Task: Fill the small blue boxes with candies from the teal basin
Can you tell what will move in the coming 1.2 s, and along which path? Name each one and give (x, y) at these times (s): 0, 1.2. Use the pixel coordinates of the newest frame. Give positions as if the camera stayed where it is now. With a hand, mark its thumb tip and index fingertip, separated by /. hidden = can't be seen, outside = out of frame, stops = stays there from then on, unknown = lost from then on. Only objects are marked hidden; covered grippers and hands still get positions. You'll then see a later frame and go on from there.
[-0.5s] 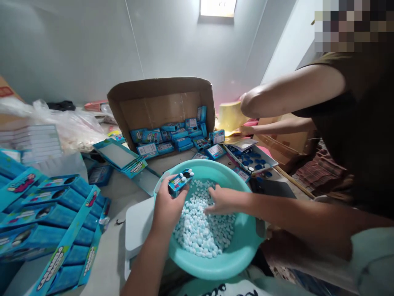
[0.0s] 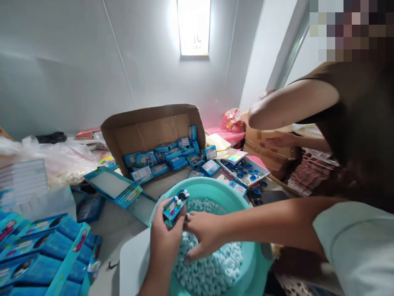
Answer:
left hand: (183, 206)/(173, 199) (189, 212)/(180, 201)
right hand: (188, 268)/(176, 242) (209, 267)/(202, 261)

